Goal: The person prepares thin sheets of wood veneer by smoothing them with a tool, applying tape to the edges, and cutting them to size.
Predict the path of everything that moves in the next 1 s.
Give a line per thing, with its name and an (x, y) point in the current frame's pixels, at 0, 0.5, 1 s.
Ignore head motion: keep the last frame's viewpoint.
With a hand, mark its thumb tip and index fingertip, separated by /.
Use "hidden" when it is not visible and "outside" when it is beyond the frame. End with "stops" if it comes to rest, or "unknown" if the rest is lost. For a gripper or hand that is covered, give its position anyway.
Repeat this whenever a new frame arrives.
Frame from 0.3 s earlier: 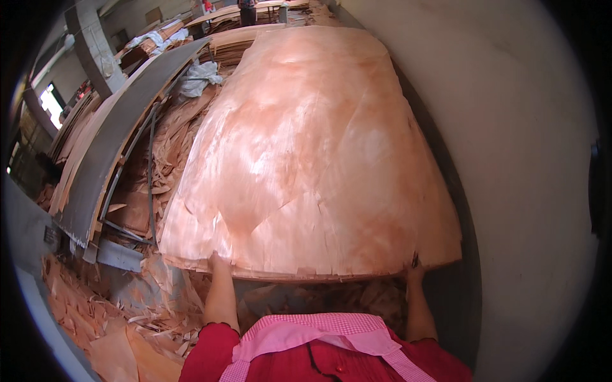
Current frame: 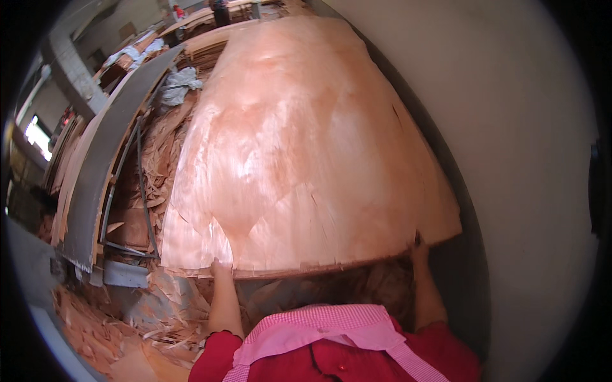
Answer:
large wood veneer sheet: (295, 153) (314, 172) (313, 175)
small dark knife: (418, 239) (434, 230) (432, 224)
right hand: (405, 239)/(413, 228) (423, 226)/(425, 223) (425, 227)/(429, 220)

